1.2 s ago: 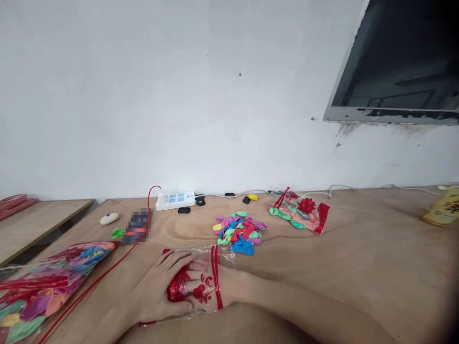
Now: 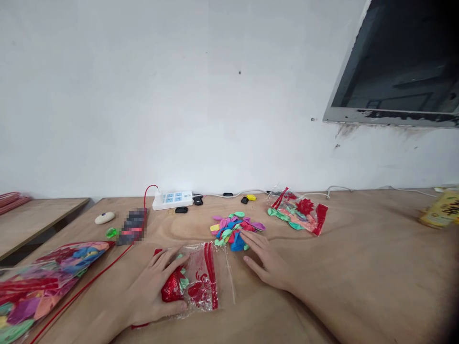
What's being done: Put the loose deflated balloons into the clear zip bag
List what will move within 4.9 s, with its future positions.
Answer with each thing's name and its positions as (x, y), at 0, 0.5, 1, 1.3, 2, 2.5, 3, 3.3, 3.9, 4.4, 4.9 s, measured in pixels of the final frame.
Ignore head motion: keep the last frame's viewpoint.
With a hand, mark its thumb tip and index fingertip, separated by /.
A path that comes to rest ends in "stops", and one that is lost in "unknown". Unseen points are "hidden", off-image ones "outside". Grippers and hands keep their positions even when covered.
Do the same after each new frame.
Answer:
blue balloons: (239, 244) (241, 249) (248, 240) (253, 241) (212, 257) (183, 268) stops
right hand: (246, 258)/(239, 234) (244, 262)/(235, 252) (253, 244)/(245, 236) (263, 235)/(246, 233) unknown

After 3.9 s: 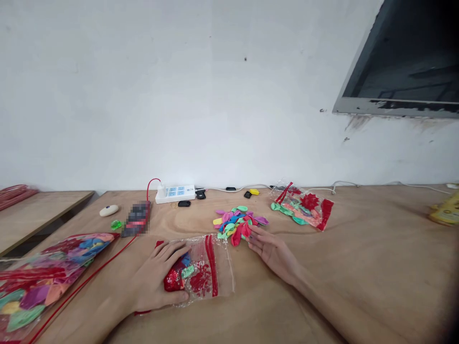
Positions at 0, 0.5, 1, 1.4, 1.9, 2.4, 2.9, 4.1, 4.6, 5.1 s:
red balloons: (240, 233) (238, 238) (238, 238) (236, 241) (236, 239) (236, 240) (238, 237) (233, 244) (198, 258) (193, 263)
right hand: (257, 236)/(247, 227) (254, 243)/(247, 235) (246, 237)/(244, 238) (243, 247)/(236, 241) (244, 245)/(237, 235) (245, 244)/(239, 236) (249, 253)/(241, 231) (242, 271)/(231, 245) (206, 274)/(195, 269) unknown

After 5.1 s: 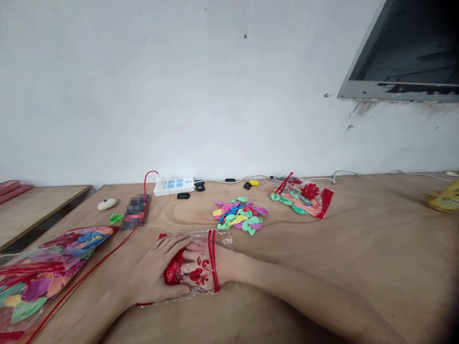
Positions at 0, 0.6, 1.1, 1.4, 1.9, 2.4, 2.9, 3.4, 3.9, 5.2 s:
purple balloons: hidden (260, 211) (265, 216) (261, 227) (241, 241) (241, 242) (240, 243) (244, 241) (243, 241) (219, 252)

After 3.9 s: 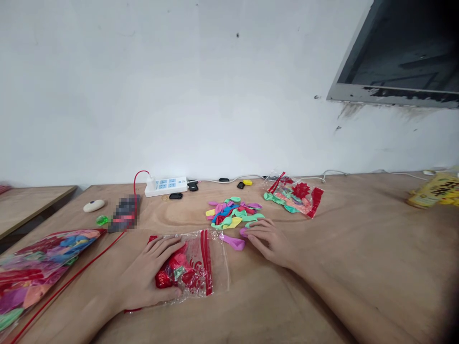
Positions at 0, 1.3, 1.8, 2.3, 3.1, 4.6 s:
purple balloons: (236, 241) (212, 253) hidden hidden hidden hidden
right hand: (250, 237)/(240, 235) (224, 269)/(207, 262) unknown

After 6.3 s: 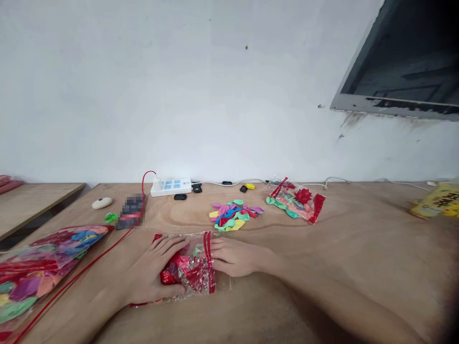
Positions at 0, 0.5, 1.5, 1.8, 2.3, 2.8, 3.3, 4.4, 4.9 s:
mint green balloons: (200, 250) (196, 250) (189, 250) stops
yellow balloons: (236, 226) (236, 226) (237, 230) (234, 232) (236, 232) (238, 235) (239, 238) (238, 236) (237, 244)

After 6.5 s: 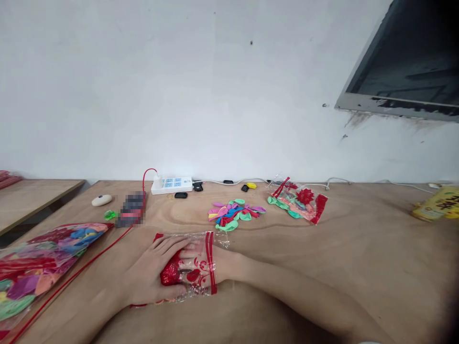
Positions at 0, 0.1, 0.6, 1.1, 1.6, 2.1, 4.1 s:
mint green balloon: (231, 226) (231, 226) (231, 226) (243, 234) (241, 245) (242, 243) (231, 241)
right hand: (183, 281)/(173, 274) (193, 280)/(179, 272) (254, 228)/(245, 224) (250, 242)/(242, 243) (239, 238)/(232, 229) (251, 222)/(244, 216) (249, 255)/(234, 240)

